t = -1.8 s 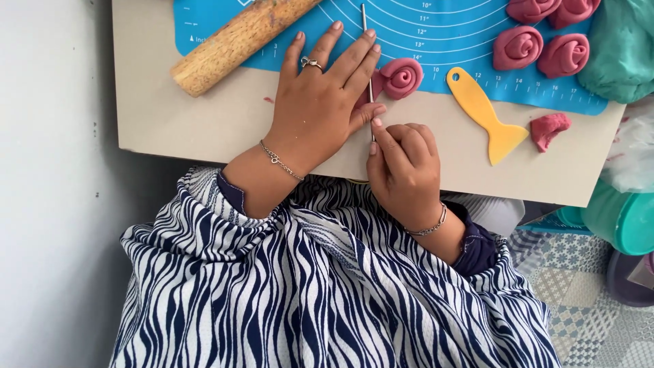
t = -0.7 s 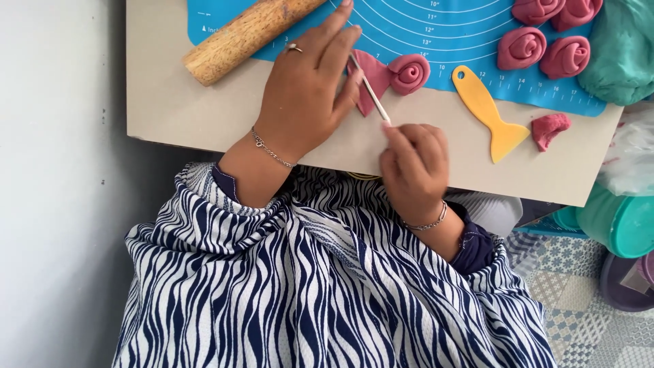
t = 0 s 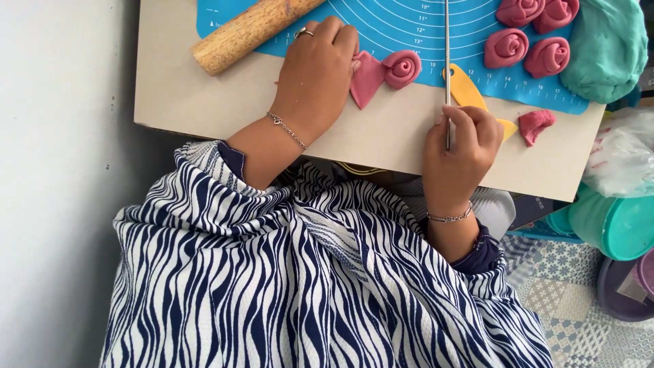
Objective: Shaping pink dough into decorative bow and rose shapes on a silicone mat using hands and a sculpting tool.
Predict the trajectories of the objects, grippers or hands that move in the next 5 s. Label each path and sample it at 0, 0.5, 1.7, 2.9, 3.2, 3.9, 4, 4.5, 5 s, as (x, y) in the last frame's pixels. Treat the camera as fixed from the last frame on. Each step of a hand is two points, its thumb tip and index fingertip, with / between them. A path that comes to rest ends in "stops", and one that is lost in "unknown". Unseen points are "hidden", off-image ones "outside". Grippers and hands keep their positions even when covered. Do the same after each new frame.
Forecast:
thin metal sculpting tool: (448, 65) (422, 54) stops
pink dough rose: (403, 67) (403, 67) (403, 67) (403, 67) (403, 67) (403, 67) (403, 67) (416, 63) (413, 62)
flat pink dough petal piece: (366, 78) (367, 78) (382, 87) (395, 72) (398, 66) (398, 66) (400, 65) (402, 65) (396, 62)
left hand: (357, 60)/(348, 57) (361, 47)/(359, 42) (373, 59)/(364, 74) (383, 66)/(386, 55) (384, 50)/(403, 43) (388, 68)/(399, 48) (389, 56)/(393, 45) (390, 45)/(408, 49) (382, 36)/(396, 47)
right hand: (448, 122)/(445, 109) (380, 124)/(392, 116) (389, 99)/(388, 91) (403, 87)/(407, 87) (408, 83)/(411, 85) (405, 85)/(411, 88) (411, 84)/(414, 85) (405, 78)/(413, 83) (410, 85)/(404, 75)

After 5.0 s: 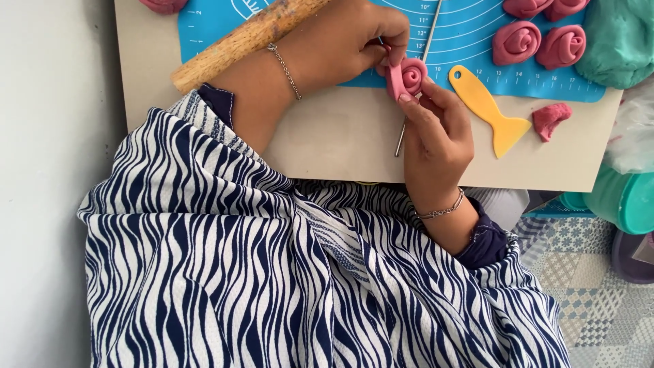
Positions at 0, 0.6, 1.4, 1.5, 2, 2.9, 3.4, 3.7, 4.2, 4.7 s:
left hand: (376, 52)/(393, 65) (392, 63)/(416, 67) (393, 50)/(412, 38) (395, 53)/(415, 42) (406, 108)/(432, 24) (410, 110)/(436, 21) (419, 98)/(440, 14) (409, 108)/(440, 16) (412, 105)/(441, 31) (415, 107)/(442, 35)
right hand: (411, 104)/(405, 96) (409, 100)/(425, 95) (406, 98)/(427, 73) (406, 99)/(428, 73) (403, 99)/(423, 80) (415, 91)/(424, 57) (415, 87)/(419, 63) (404, 97)/(426, 56) (411, 93)/(421, 67) (412, 97)/(423, 68)

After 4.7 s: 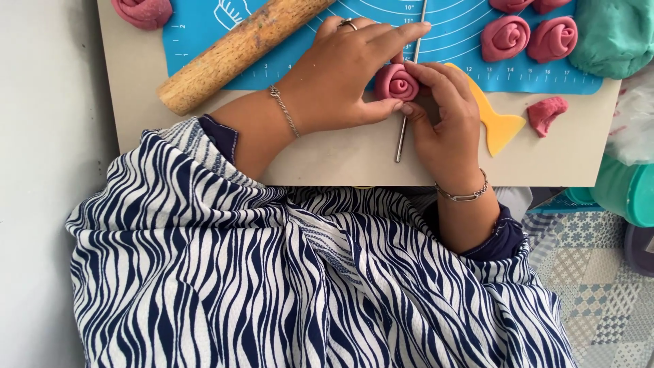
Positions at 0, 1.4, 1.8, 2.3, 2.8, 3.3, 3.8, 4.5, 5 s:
pink dough rose: (398, 84) (398, 85) (398, 80) (396, 83) (397, 85) (399, 86) (397, 85) (398, 89) (137, 67)
left hand: (403, 106)/(425, 31) (391, 108)/(397, 70) (378, 97)/(388, 75) (377, 96)/(384, 80) (400, 106)/(400, 72) (405, 89)/(396, 72) (403, 103)/(398, 74) (394, 111)/(398, 83) (164, 95)/(86, 60)
right hand: (399, 96)/(408, 66) (397, 96)/(409, 71) (411, 90)/(418, 77) (417, 94)/(410, 81) (431, 97)/(414, 77) (428, 99)/(411, 74) (426, 102)/(419, 71) (402, 110)/(411, 82) (149, 97)/(118, 48)

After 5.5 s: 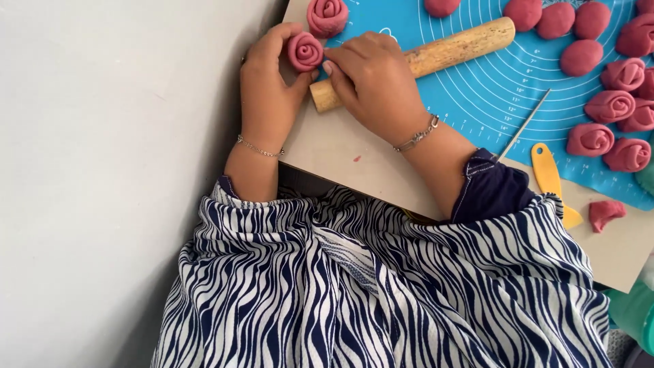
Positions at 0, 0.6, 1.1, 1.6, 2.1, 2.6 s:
thin metal sculpting tool: (512, 142) (512, 142) (512, 142) (512, 142) (513, 147) (552, 137)
wooden rolling pin: (417, 62) (417, 62) (417, 62) (417, 62) (409, 81) (433, 103)
left hand: (311, 74)/(300, 30) (317, 80)/(303, 39) (310, 75)/(300, 38) (348, 91)/(341, 57) (385, 114)/(373, 71) (378, 120)/(389, 92)
right hand: (329, 62)/(325, 59) (340, 72)/(337, 69) (336, 77)/(327, 57) (614, 82)/(627, 77) (479, 205)/(481, 173) (526, 189)/(546, 169)

